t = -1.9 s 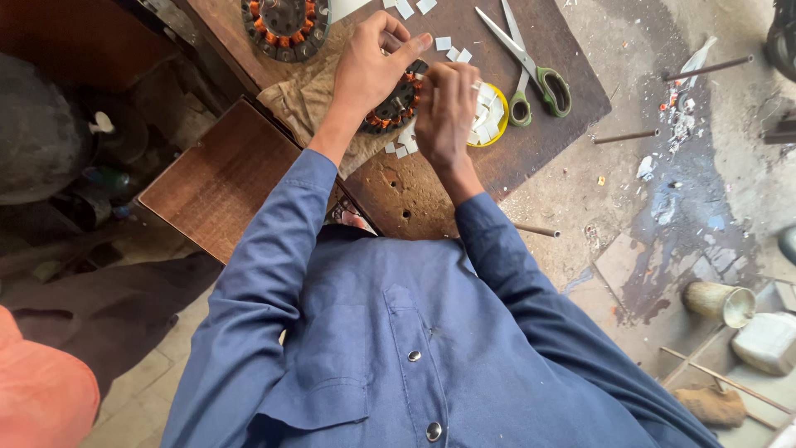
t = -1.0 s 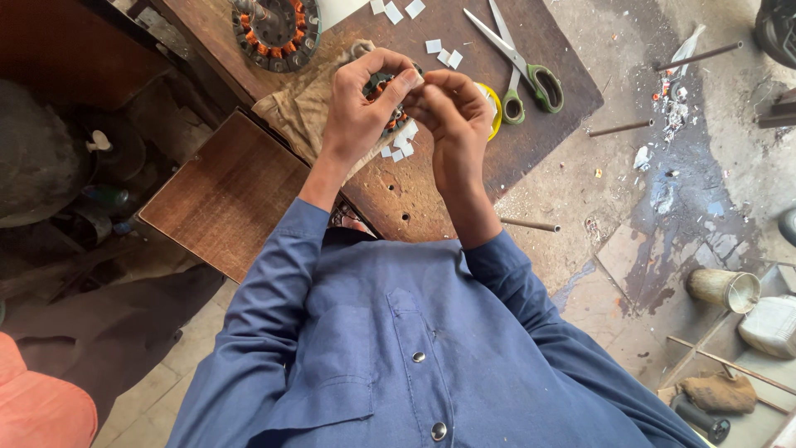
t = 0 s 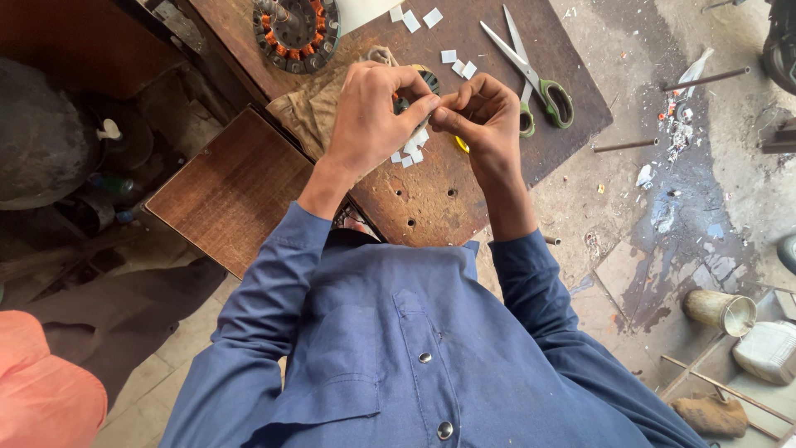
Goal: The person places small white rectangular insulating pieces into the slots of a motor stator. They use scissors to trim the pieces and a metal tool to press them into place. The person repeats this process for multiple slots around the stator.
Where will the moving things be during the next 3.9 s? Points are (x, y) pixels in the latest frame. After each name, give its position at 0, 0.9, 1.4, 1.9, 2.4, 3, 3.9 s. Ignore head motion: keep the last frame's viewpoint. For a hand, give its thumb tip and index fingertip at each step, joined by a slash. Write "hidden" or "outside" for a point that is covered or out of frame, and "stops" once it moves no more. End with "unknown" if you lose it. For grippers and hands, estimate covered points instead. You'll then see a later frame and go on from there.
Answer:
green-handled scissors: (531, 77) (536, 89) (414, 181) (415, 170) (413, 165) (416, 165) (523, 79)
small white insulating piece: (437, 105) (429, 101) (410, 91) (399, 92) (400, 93) (400, 96) hidden
left hand: (435, 101)/(426, 102) (424, 105)/(423, 94) (404, 88)/(407, 85) (394, 92)/(370, 72) (395, 89)/(362, 81) (397, 91)/(363, 80) (382, 105)/(358, 84)
right hand: (439, 111)/(461, 105) (535, 105)/(535, 106) (419, 252)/(400, 215) (403, 224)/(408, 207) (398, 218)/(409, 207) (399, 214)/(413, 209) (509, 129)/(534, 119)

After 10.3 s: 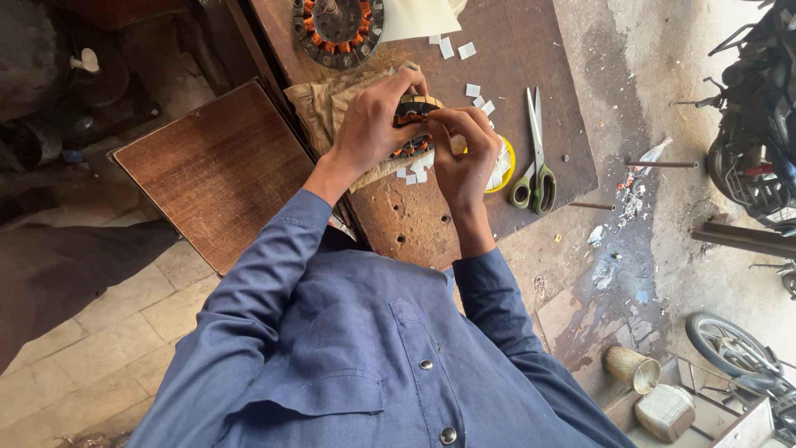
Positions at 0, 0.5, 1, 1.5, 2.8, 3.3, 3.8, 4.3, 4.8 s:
left hand: (433, 123)/(421, 92) (433, 125)/(420, 93) (431, 122)/(419, 93) (433, 121)/(417, 91) (430, 126)/(415, 96) (428, 128)/(413, 98) (421, 127)/(412, 95) (406, 122)/(405, 97) (403, 122)/(404, 97)
right hand: (433, 122)/(433, 113) (433, 122)/(433, 114) (432, 125)/(427, 115) (428, 122)/(427, 112) (423, 124)/(429, 109) (423, 125)/(426, 94) (421, 119)/(426, 92) (416, 120)/(423, 94) (417, 117)/(418, 95)

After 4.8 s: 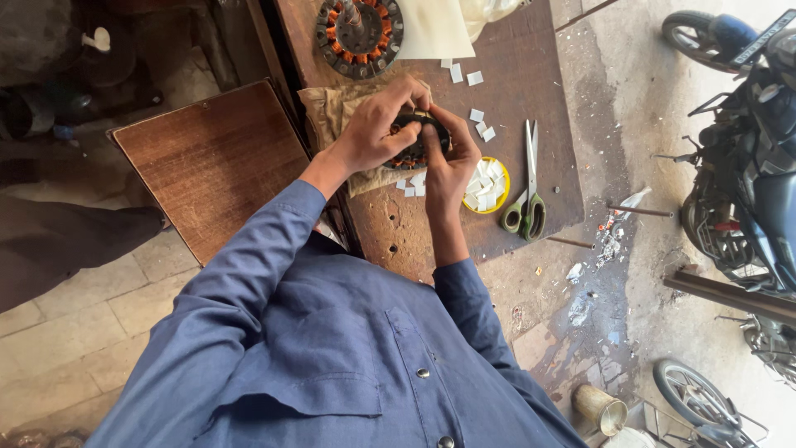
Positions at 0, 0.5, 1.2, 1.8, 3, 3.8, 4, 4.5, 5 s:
motor stator with copper coils: (415, 139) (414, 142) (412, 143) (408, 148) (414, 144) (417, 145) (418, 144) (424, 148) (421, 163)
left hand: (415, 131)/(419, 108) (414, 132)/(417, 111) (414, 129)/(415, 112) (411, 138)/(410, 118) (408, 145)/(407, 126) (418, 142)/(412, 125) (420, 148)/(413, 128) (419, 157)/(427, 131) (414, 172)/(424, 145)
right hand: (428, 129)/(432, 108) (425, 131)/(431, 108) (424, 152)/(426, 133) (428, 149)/(434, 131) (426, 153)/(430, 140) (429, 152)/(435, 143) (429, 153)/(432, 143) (421, 159)/(438, 144) (412, 174)/(436, 156)

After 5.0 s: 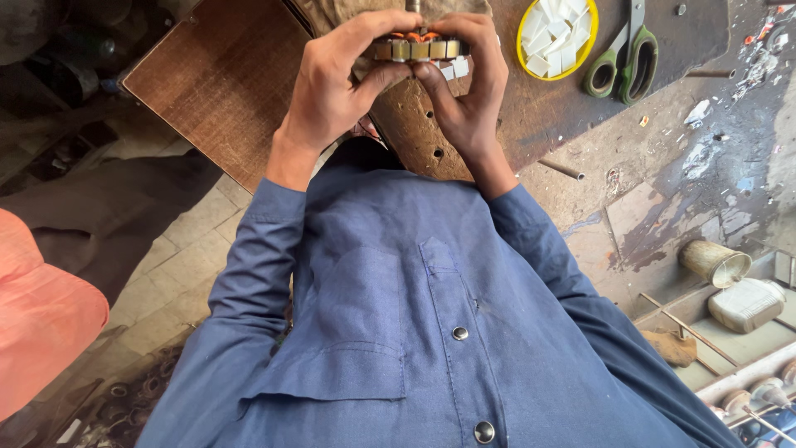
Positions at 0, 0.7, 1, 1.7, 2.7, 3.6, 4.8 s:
motor stator with copper coils: (418, 49) (416, 76) (413, 76) (410, 77) (413, 75) (416, 75) (404, 24)
left hand: (409, 67)/(409, 22) (403, 92)/(405, 64) (401, 93)/(405, 65) (398, 94)/(400, 61) (403, 90)/(403, 55) (404, 89)/(404, 54) (399, 27)/outside
right hand: (411, 66)/(440, 28) (409, 93)/(440, 52) (408, 92)/(436, 49) (408, 91)/(432, 52) (407, 89)/(434, 50) (417, 84)/(440, 52) (434, 27)/outside

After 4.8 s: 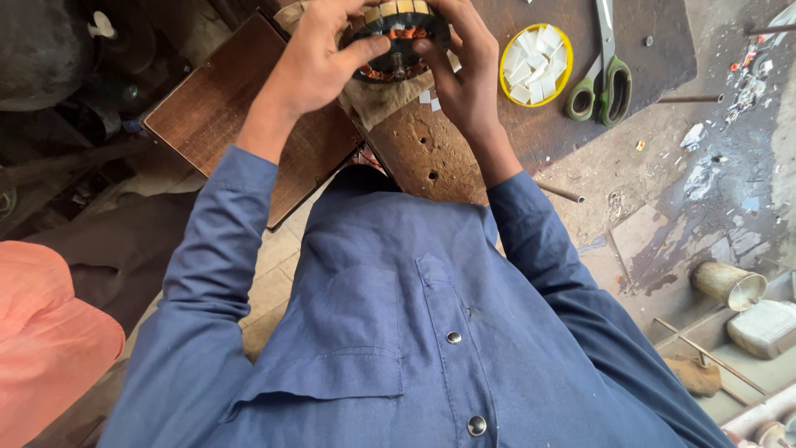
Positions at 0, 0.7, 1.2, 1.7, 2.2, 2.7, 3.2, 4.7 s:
motor stator with copper coils: (392, 41) (401, 42) (398, 40) (408, 37) (413, 43) (410, 39) (412, 39) (387, 36)
green-handled scissors: (604, 60) (604, 60) (604, 60) (604, 60) (604, 60) (604, 60) hidden (438, 104)
left hand: (388, 44)/(387, 12) (409, 3)/(402, 2) outside/(401, 4) outside outside outside outside outside/(374, 16)
right hand: (419, 43)/outside (425, 35)/outside (423, 32)/outside (443, 12)/outside (450, 8)/(449, 7) (437, 8)/(450, 11) outside (416, 39)/(414, 63)

